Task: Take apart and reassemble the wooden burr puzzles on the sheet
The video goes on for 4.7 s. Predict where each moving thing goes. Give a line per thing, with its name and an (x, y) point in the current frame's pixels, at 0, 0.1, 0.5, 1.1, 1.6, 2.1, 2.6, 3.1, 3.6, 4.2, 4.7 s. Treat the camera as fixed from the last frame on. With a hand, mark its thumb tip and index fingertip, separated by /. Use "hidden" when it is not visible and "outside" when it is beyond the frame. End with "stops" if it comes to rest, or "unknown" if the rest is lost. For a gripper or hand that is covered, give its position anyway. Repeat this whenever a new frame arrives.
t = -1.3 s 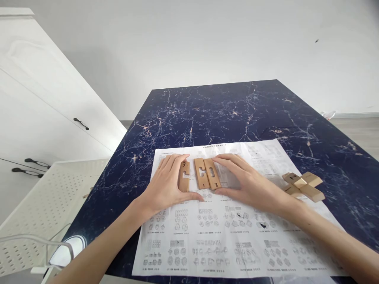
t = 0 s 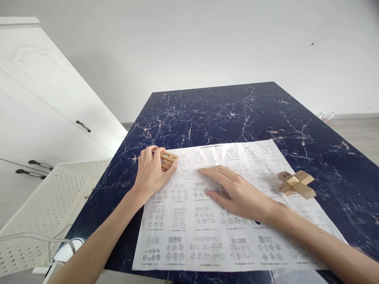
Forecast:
flat notched wooden piece marked 3: (165, 166) (163, 166) (158, 163) (144, 167) stops
flat notched wooden piece marked 1: (168, 163) (165, 161) (160, 158) (151, 160) stops
flat slotted wooden piece marked 2: (170, 157) (167, 155) (162, 152) (157, 153) stops
pale wooden burr block marked 1: (300, 188) (300, 188) (300, 188) (298, 189) (278, 207) (216, 273) (214, 266) (211, 262) (210, 262) (208, 260) (209, 253)
pale wooden burr block marked 2: (287, 179) (287, 179) (287, 179) (287, 179) (269, 195) (210, 245) (209, 242) (207, 239) (206, 238) (203, 237) (207, 232)
pale wooden burr block marked 3: (302, 178) (302, 178) (302, 178) (303, 181) (286, 200) (204, 258) (202, 255) (199, 253) (197, 251) (195, 250) (197, 239)
left hand: (176, 162)/(167, 151) (173, 160)/(163, 150) (168, 156)/(158, 148) (195, 226)/(198, 209) (207, 274)/(209, 252) outside/(222, 233) outside/(216, 227) outside/(213, 223) outside/(213, 225) (225, 280)/(209, 222) (222, 276)/(204, 213)
right hand: (209, 191)/(196, 172) (209, 191)/(196, 172) (210, 192)/(197, 177) (306, 198)/(302, 178) (304, 217)/(292, 201) (236, 278)/(224, 256) (231, 267)/(221, 250) (228, 262)/(219, 248) (225, 258)/(218, 247) (220, 251)/(213, 242) (225, 250)/(218, 240)

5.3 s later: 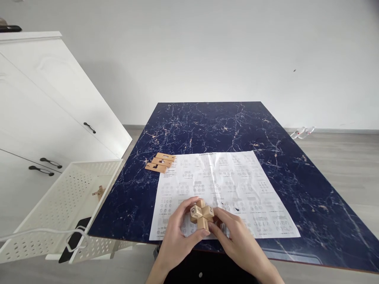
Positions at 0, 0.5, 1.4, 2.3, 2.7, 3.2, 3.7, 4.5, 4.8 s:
pale wooden burr block marked 1: (203, 222) (202, 224) (204, 225) (199, 228) (192, 218) (191, 215) (197, 222) (201, 210) (205, 213)
pale wooden burr block marked 2: (208, 212) (206, 213) (209, 214) (212, 220) (211, 214) (213, 200) (216, 198) stops
pale wooden burr block marked 3: (196, 212) (194, 212) (196, 213) (196, 214) (191, 207) (191, 206) (197, 211) (225, 196) (226, 200)
left hand: (208, 227)/(199, 200) (207, 227)/(195, 201) (210, 231)/(198, 201) (205, 240)/(193, 202) (194, 223)/(184, 197) (192, 220)/(186, 195) (201, 229)/(194, 200) (209, 219)/(197, 196) (212, 219)/(203, 197)
right hand: (208, 221)/(208, 228) (208, 220)/(208, 224) (208, 218)/(204, 215) (217, 221)/(209, 199) (207, 216)/(200, 214) (214, 204)/(213, 201) (205, 218)/(198, 208) (229, 204)/(231, 201) (233, 207)/(231, 202)

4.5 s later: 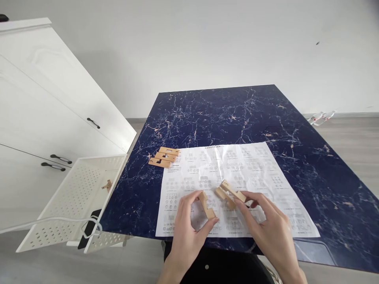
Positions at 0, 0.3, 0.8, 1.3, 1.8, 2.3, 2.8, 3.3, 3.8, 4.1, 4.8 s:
pale wooden burr block marked 1: (207, 206) (211, 208) (208, 211) (203, 207) (155, 182) (157, 183) (150, 181) stops
pale wooden burr block marked 2: (224, 199) (224, 199) (213, 206) (208, 202) (159, 177) (160, 177) (153, 175) stops
pale wooden burr block marked 3: (233, 192) (233, 195) (219, 200) (212, 197) (162, 172) (164, 172) (154, 170) stops
left hand: (216, 216)/(202, 192) (219, 216)/(209, 194) (222, 220)/(208, 190) (215, 209)/(209, 183) (169, 177)/(155, 166) (171, 180)/(159, 168) (197, 207)/(197, 213) (194, 206)/(194, 216) (194, 207)/(195, 215) (195, 207)/(194, 215) (195, 205)/(195, 211)
right hand: (238, 202)/(239, 197) (242, 204)/(240, 197) (230, 211)/(221, 205) (230, 208)/(223, 204) (230, 208)/(224, 206) (229, 207)/(223, 206) (228, 208)/(223, 206) (228, 207)/(224, 205) (229, 206)/(226, 203) stops

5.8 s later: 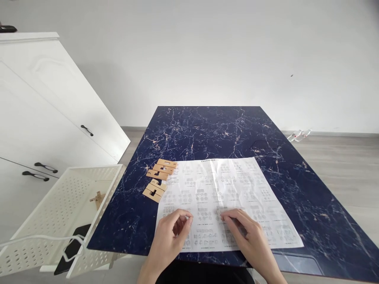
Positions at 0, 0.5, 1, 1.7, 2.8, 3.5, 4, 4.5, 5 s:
flat notched wooden piece marked 3: (157, 174) (157, 174) (157, 174) hidden (191, 213) (189, 207) (185, 203) stops
flat notched wooden piece marked 1: (163, 169) (163, 169) (163, 169) (172, 164) (201, 202) stops
flat slotted wooden piece marked 2: (167, 163) (167, 163) (167, 163) (172, 158) (207, 189) (207, 191) (208, 198) (209, 197) (210, 197)
left hand: (193, 219)/(193, 223) (181, 206)/(181, 207) (168, 178)/(153, 163) (180, 168)/(171, 156) (205, 218)/(200, 186) (201, 216)/(194, 185) (188, 213)/(187, 192) (185, 207)/(183, 196) (186, 205)/(179, 204)
right hand: (226, 218)/(220, 218) (226, 218)/(219, 219) (226, 218)/(220, 220) (226, 218)/(219, 219) (223, 213)/(216, 210) (209, 205)/(207, 195) (206, 207)/(208, 204) (212, 204)/(209, 197) (213, 204)/(211, 202)

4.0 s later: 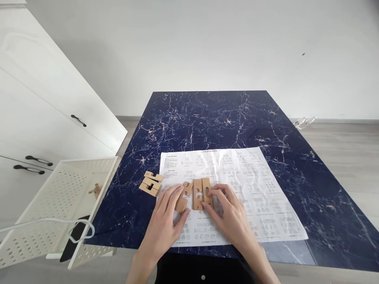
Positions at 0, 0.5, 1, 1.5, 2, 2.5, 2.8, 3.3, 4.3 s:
flat notched wooden piece marked 3: (184, 197) (181, 197) (181, 197) (193, 195) (198, 198) (197, 200) (196, 202) (193, 206) (201, 202)
flat slotted wooden piece marked 2: (207, 192) (209, 190) (211, 190) (211, 190) (209, 190) (206, 193) (203, 194) (199, 197) (208, 194)
left hand: (187, 208)/(185, 187) (183, 202)/(180, 190) (184, 200)/(177, 199) (187, 202)/(189, 214) (190, 205)/(197, 208) (190, 205)/(197, 212) (189, 204)/(195, 213) (188, 204)/(193, 219) (197, 203)/(196, 219)
right hand: (206, 201)/(207, 198) (212, 198)/(209, 190) (213, 198)/(211, 196) (218, 199)/(215, 200) (214, 205)/(207, 186) (212, 207)/(205, 186) (210, 210)/(204, 190) (208, 215)/(199, 196) (218, 207)/(209, 192)

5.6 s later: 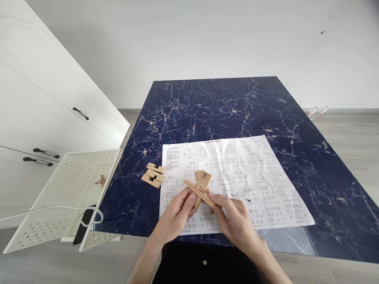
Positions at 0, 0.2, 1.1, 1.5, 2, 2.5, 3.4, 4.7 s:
flat notched wooden piece marked 3: (201, 188) (201, 188) (200, 190) (188, 179) (186, 177) (185, 175) (192, 184) (193, 187)
flat notched wooden piece marked 1: (199, 176) (199, 176) (199, 176) (202, 185) (203, 193) (215, 185) (204, 193) (198, 198)
flat slotted wooden piece marked 2: (200, 193) (200, 193) (198, 195) (188, 184) (187, 183) (187, 182) (192, 191) (195, 195)
left hand: (197, 194)/(204, 203) (197, 194)/(205, 202) (196, 193)/(203, 202) (186, 185)/(189, 197) (184, 185)/(186, 200) (189, 188)/(192, 195) (197, 195)/(200, 204) (200, 202)/(202, 212)
right hand: (214, 203)/(206, 200) (215, 204)/(206, 201) (211, 206)/(204, 204) (202, 200)/(201, 186) (199, 203)/(204, 179) (219, 199)/(217, 175) (200, 210)/(213, 178) (192, 213)/(200, 180)

